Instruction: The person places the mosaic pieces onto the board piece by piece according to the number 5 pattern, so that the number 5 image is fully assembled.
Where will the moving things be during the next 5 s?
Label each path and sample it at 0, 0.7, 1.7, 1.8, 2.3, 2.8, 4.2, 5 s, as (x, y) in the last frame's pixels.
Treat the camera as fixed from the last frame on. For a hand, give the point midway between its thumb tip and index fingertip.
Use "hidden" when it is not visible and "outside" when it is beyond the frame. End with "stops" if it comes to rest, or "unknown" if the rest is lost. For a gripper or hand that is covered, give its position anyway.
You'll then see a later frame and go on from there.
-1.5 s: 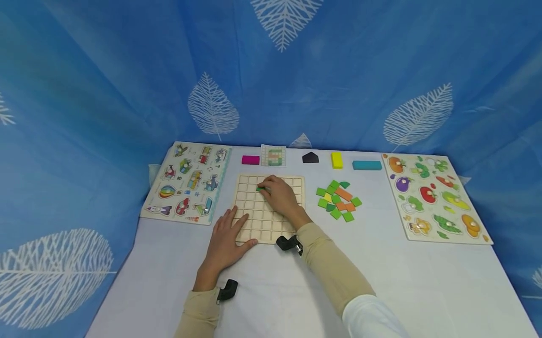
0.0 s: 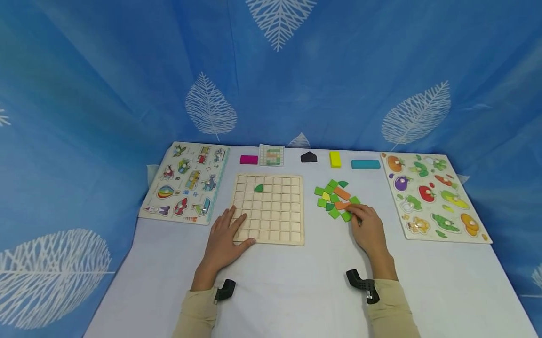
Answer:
orange square tile: (346, 206) (353, 213) (300, 202) (290, 201) (258, 196) stops
orange square tile: (339, 206) (339, 206) (339, 206) (339, 206) (339, 206) (339, 206) (346, 207) (299, 202)
right hand: (353, 210) (355, 217) (302, 203) (290, 202) (258, 199) (257, 200) (349, 209) (300, 203)

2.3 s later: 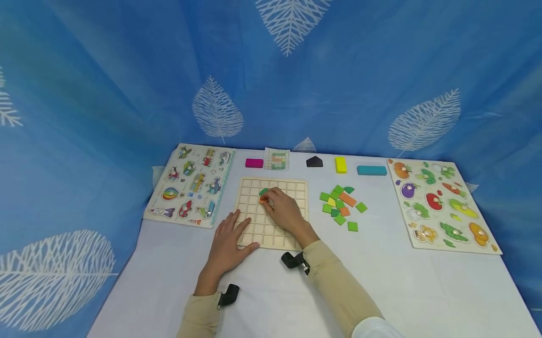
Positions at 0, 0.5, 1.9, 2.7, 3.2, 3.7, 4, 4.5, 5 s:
orange square tile: (345, 211) (345, 211) (351, 212) (304, 206) (261, 211) stops
right hand: (263, 202) (262, 203) (354, 215) (305, 207) (261, 211) (260, 213) (264, 214) (327, 206) (355, 204)

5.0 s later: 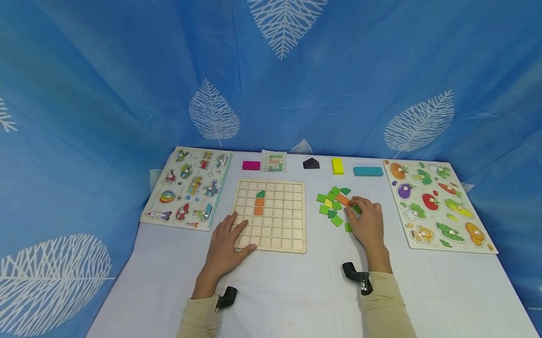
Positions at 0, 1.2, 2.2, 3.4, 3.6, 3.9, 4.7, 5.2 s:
orange square tile: (348, 203) (329, 202) (268, 212) stops
orange square tile: (340, 198) (340, 198) (340, 198) (340, 198) (340, 197) (344, 202) (346, 204) (324, 205)
right hand: (351, 205) (332, 204) (268, 213) (316, 212) (341, 205) (350, 206) (351, 208) (327, 207)

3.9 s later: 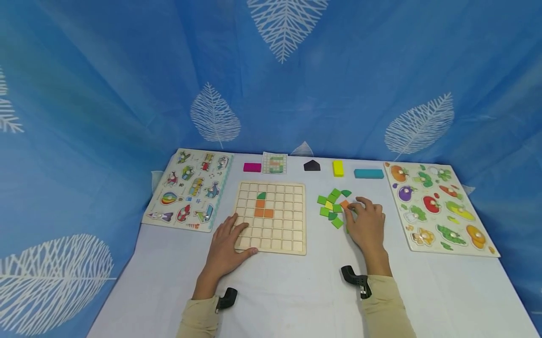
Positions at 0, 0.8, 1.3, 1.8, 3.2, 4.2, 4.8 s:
orange square tile: (345, 204) (346, 206) (324, 207) (279, 214) stops
light green square tile: (349, 229) (349, 229) (349, 229) (349, 229) hidden (350, 230) (328, 218)
right hand: (350, 208) (352, 210) (328, 209) (281, 217) (326, 221) (355, 232) (332, 220)

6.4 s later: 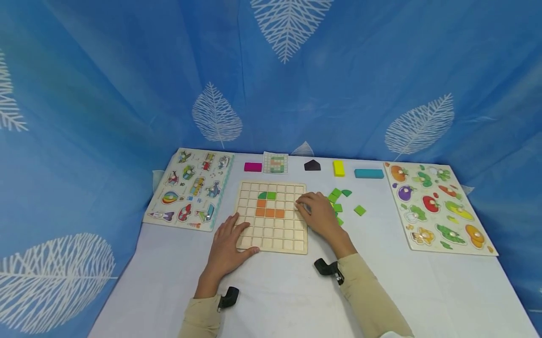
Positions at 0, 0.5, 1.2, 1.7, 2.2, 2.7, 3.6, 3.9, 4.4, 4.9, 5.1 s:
light green square tile: (340, 222) (338, 222) (333, 215) (288, 197) (280, 196) stops
light green square tile: (359, 210) (359, 210) (359, 210) (359, 210) (359, 210) (359, 210) (359, 209) (357, 208) (314, 199) (290, 196) (289, 197)
right hand: (298, 205) (341, 224) (335, 217) (291, 198) (282, 200) (293, 200) (366, 212) (363, 210) (318, 201) (292, 198) (291, 199)

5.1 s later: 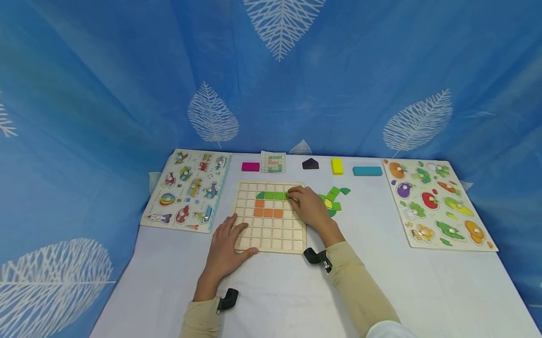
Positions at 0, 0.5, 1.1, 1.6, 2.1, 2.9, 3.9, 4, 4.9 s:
yellow quarter-circle tile: (329, 204) (336, 205) (344, 206) (347, 209) (305, 212) (287, 213) stops
light green square tile: (336, 206) (336, 206) (336, 206) (336, 206) (336, 206) (336, 206) (336, 206) (363, 210) (311, 226)
right hand: (289, 198) (300, 200) (344, 207) (345, 209) (307, 211) (288, 217) (339, 213) (350, 212) (309, 223)

